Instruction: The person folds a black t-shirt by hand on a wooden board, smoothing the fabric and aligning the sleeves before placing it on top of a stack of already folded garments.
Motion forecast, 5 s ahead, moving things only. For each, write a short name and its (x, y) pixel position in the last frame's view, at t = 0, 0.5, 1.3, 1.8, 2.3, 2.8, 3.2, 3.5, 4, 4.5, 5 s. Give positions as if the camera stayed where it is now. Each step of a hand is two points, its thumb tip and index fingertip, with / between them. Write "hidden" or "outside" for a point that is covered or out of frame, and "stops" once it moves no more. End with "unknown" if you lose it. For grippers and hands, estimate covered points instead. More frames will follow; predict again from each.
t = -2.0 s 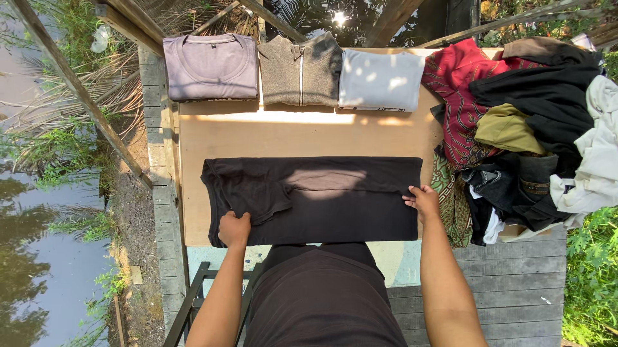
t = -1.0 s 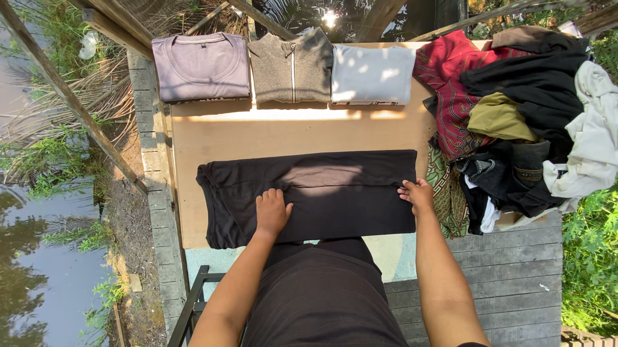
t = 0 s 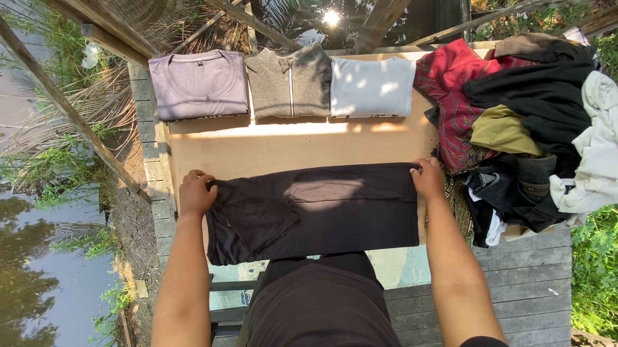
black t-shirt: (312, 211) (311, 203) (307, 200) (308, 202) (305, 202) (311, 201) (306, 201) (308, 200) (312, 201) stops
left hand: (210, 185)/(210, 179) (197, 166)/(195, 163) (306, 176)/(307, 157) (309, 181)/(308, 159) (348, 181)/(350, 159) (348, 185)/(339, 162) (371, 177)/(369, 155) (354, 182)/(347, 160) (324, 186)/(311, 167) (362, 181)/(356, 158) (322, 182)/(314, 163)
right hand: (411, 171)/(415, 162) (420, 153)/(424, 150) (314, 174)/(311, 154) (362, 178)/(377, 153) (351, 177)/(355, 153) (388, 169)/(400, 147) (372, 170)/(381, 146) (386, 173)/(399, 150) (386, 174)/(399, 150) (367, 177)/(374, 152) (387, 176)/(399, 153)

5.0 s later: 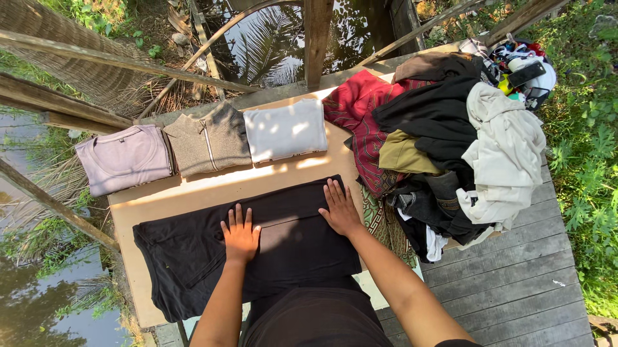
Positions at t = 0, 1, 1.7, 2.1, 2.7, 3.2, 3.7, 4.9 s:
left hand: (258, 228)/(247, 210) (251, 224)/(239, 205) (275, 225)/(270, 203) (251, 230)/(240, 211) (262, 231)/(255, 212) (203, 244)/(191, 230) (217, 247)/(207, 229) (191, 235)/(161, 223)
right hand: (319, 210)/(326, 185) (314, 208)/(320, 184) (270, 226)/(274, 199) (295, 220)/(301, 194) (257, 233)/(259, 208) (299, 219)/(309, 195) (228, 239)/(233, 213) (254, 233)/(259, 207)

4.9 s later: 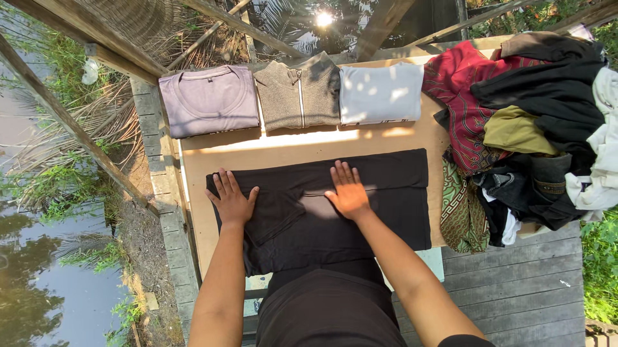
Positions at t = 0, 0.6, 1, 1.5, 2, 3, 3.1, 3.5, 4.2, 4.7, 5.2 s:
left hand: (256, 188)/(226, 172) (221, 175)/(220, 168) (219, 176)/(215, 175) (207, 158)/(203, 159) (275, 178)/(262, 160) (270, 240)/(254, 226) (268, 237)/(255, 227) (252, 223)/(238, 224) (258, 185)/(251, 183) (230, 173)/(232, 169) (231, 168)/(228, 166)
right hand: (326, 194)/(334, 168) (410, 155)/(409, 140) (417, 154)/(417, 146) (424, 133)/(425, 130) (364, 165)/(374, 143) (399, 211)/(414, 194) (390, 213)/(401, 194) (308, 227)/(299, 216) (276, 218)/(268, 196) (285, 187)/(282, 170) (290, 189)/(286, 169)

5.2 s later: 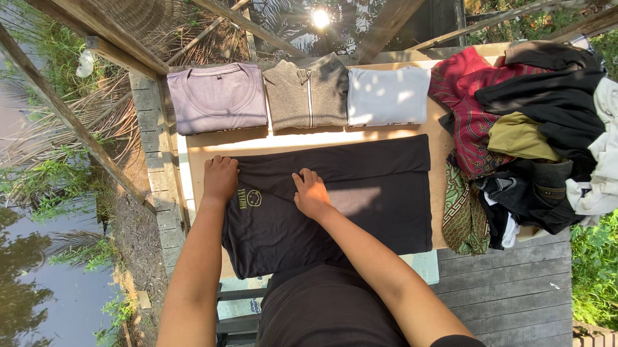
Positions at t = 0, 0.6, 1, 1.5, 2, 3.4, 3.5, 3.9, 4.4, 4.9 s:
left hand: (237, 171)/(234, 169) (263, 184)/(258, 171) (276, 190)/(253, 169) unknown
right hand: (297, 194)/(294, 174) (277, 197)/(277, 175) (277, 198)/(279, 170) (347, 200)/(359, 175) (420, 188)/(424, 175) (341, 182)/(346, 158) (339, 181)/(345, 156) (398, 168)/(413, 146) (400, 165)/(419, 145) (422, 150)/(429, 136)

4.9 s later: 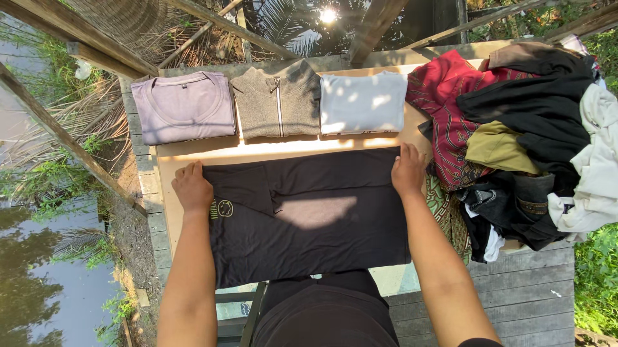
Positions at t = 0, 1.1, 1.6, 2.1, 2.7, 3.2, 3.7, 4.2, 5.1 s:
black t-shirt: (299, 215) (297, 209) (298, 211) (298, 216) (297, 216) (298, 204) (295, 198) (296, 190) (294, 189)
left hand: (201, 175)/(200, 163) (285, 209)/(275, 190) (258, 232)/(234, 218) (229, 255)/(197, 250) (219, 282)/(215, 293) (195, 249)/(199, 249) (233, 253)/(230, 258) (199, 195)/(205, 194) (185, 244)/(189, 237)
right hand: (396, 158)/(403, 143) (323, 200)/(331, 177) (336, 236)/(347, 212) (384, 255)/(405, 237) (400, 259)/(410, 266) (410, 221)/(418, 218) (399, 227)/(393, 213) (400, 187)/(405, 183) (398, 209)/(400, 201)

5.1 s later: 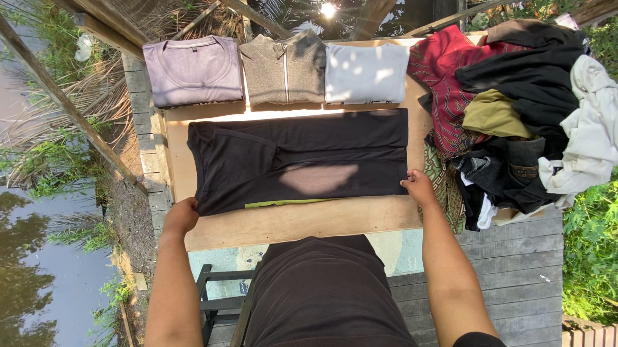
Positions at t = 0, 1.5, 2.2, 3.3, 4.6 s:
black t-shirt: (299, 160) (302, 172) stops
left hand: (192, 211)/(196, 205) (203, 213)/(195, 211) (292, 177)/(292, 179) (333, 205)/(327, 184) (307, 215)/(301, 192)
right hand: (399, 180)/(401, 173) (406, 192)/(412, 192) (403, 166)/(406, 162) (332, 201)/(337, 179) (319, 210)/(326, 186)

